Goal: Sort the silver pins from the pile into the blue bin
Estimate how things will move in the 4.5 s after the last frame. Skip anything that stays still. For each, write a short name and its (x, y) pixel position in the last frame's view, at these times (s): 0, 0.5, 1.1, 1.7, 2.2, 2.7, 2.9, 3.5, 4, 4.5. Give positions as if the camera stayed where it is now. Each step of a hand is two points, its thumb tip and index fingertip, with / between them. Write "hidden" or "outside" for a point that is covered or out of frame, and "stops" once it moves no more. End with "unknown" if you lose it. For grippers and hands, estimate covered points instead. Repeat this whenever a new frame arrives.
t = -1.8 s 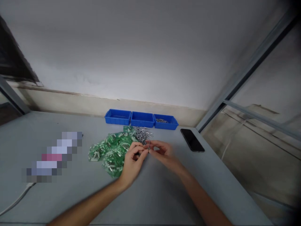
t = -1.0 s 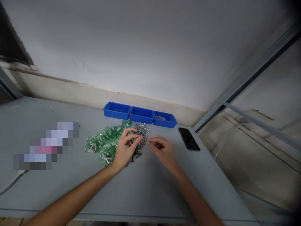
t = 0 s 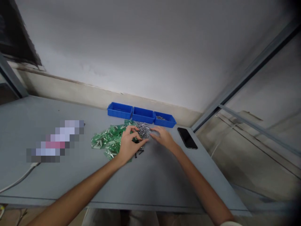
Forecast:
silver pin: hidden hidden hidden (147, 135) (147, 137) (162, 126) (161, 117) hidden hidden hidden
left hand: (146, 138)/(140, 142) (156, 158)/(152, 158) (144, 136)/(141, 138) (145, 136)/(145, 135) (145, 138)/(145, 135) (144, 140)/(147, 141) (145, 142)/(145, 143) (144, 140)/(142, 142) stops
right hand: (151, 133)/(150, 128) (148, 137)/(146, 135) (150, 134)/(149, 136) (149, 136)/(148, 138) (151, 133)/(149, 135) (165, 124)/(163, 124) (164, 119)/(164, 117) (148, 143)/(148, 131) (149, 147)/(149, 135) (147, 143)/(149, 138)

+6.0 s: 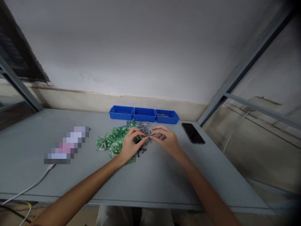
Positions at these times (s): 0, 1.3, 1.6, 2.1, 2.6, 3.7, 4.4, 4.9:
left hand: (146, 138)/(146, 137) (145, 140)/(142, 142) (144, 140)/(142, 142) (144, 139)/(142, 141) (143, 139)/(142, 142) (144, 139)/(142, 142) (145, 138)/(145, 138) (144, 136)/(144, 135)
right hand: (151, 137)/(151, 137) (161, 123)/(161, 121) (152, 144)/(152, 132) (151, 142)/(150, 135) (152, 143)/(148, 137) (151, 143)/(150, 134) (147, 142)/(146, 133) (150, 134)/(148, 134)

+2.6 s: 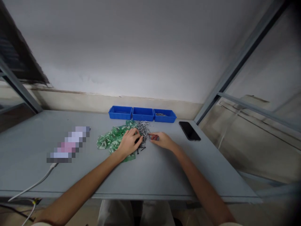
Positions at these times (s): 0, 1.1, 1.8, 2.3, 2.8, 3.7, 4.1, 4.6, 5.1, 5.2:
silver pin: hidden hidden (145, 137) (145, 132) (146, 132) (143, 135) (145, 132) (162, 124) (165, 124) (165, 124)
left hand: (142, 137)/(140, 140) (143, 137)/(141, 140) (144, 135)/(144, 135) (142, 134)/(142, 132) (144, 135)/(144, 134) (142, 133)/(142, 133) (143, 133)/(143, 133) (146, 134)/(146, 129) (139, 127)/(152, 132) (140, 127)/(153, 133)
right hand: (151, 141)/(147, 135) (150, 141)/(149, 132) (146, 139)/(144, 131) (148, 132)/(147, 132) (148, 132)/(147, 132) (144, 136)/(143, 137) (146, 133)/(146, 134) (163, 121)/(162, 121) (165, 121)/(165, 121) (165, 121)/(165, 121)

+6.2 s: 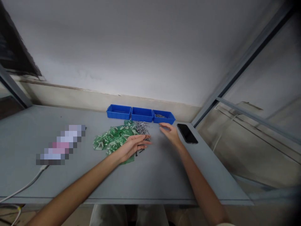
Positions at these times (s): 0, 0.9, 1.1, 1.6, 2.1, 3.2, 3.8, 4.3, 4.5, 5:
silver pin: hidden hidden hidden (145, 135) (139, 129) (144, 134) (142, 137) (141, 137) (142, 138) (158, 124)
left hand: (147, 136)/(151, 137) (140, 128)/(143, 133) (144, 132)/(144, 131) (147, 136)/(144, 136) (140, 130)/(139, 131) (143, 134)/(142, 136) (142, 136)/(142, 135) (141, 135)/(140, 135) (143, 139)/(141, 138) (144, 145)/(149, 146)
right hand: (160, 128)/(160, 124) (148, 142)/(147, 131) (146, 140)/(146, 128) (148, 137)/(147, 132) (151, 130)/(148, 132) (146, 135)/(146, 136) (141, 142)/(141, 143) (144, 140)/(142, 140) (147, 136)/(145, 136) (163, 122)/(161, 122)

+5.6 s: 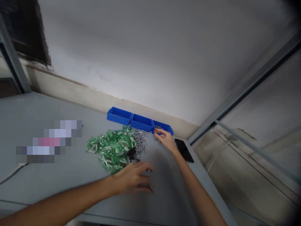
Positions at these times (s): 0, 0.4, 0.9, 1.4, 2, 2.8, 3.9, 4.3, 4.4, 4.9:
silver pin: hidden hidden hidden hidden (144, 151) (146, 157) (145, 148) (142, 152) stops
left hand: (152, 190)/(150, 185) (149, 176)/(153, 177) (155, 199)/(147, 193) (146, 163)/(143, 164) (143, 152)/(144, 151) (144, 164)/(146, 164) (144, 147)/(144, 147) (140, 152)/(141, 151) stops
right hand: (155, 134)/(155, 129) (147, 155)/(147, 146) (146, 152)/(146, 148) (147, 150)/(147, 146) (144, 157)/(145, 151) (149, 157)/(146, 152) (146, 149)/(145, 150) (146, 153)/(145, 153) stops

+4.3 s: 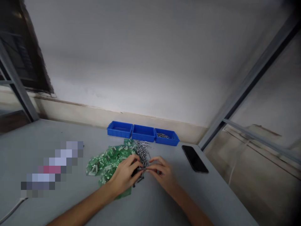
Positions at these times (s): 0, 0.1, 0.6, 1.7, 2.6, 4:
silver pin: (143, 169) (142, 168) (143, 170) (159, 137) hidden hidden
left hand: (141, 170)/(143, 168) (141, 169)/(142, 167) (142, 171)/(142, 169) (143, 175)/(139, 177) (140, 165)/(142, 163) (138, 162)/(139, 161)
right hand: (148, 169)/(146, 169) (148, 170)/(146, 170) (147, 169)/(146, 169) (161, 140)/(161, 136) (151, 150)/(152, 147) (137, 168)/(136, 168)

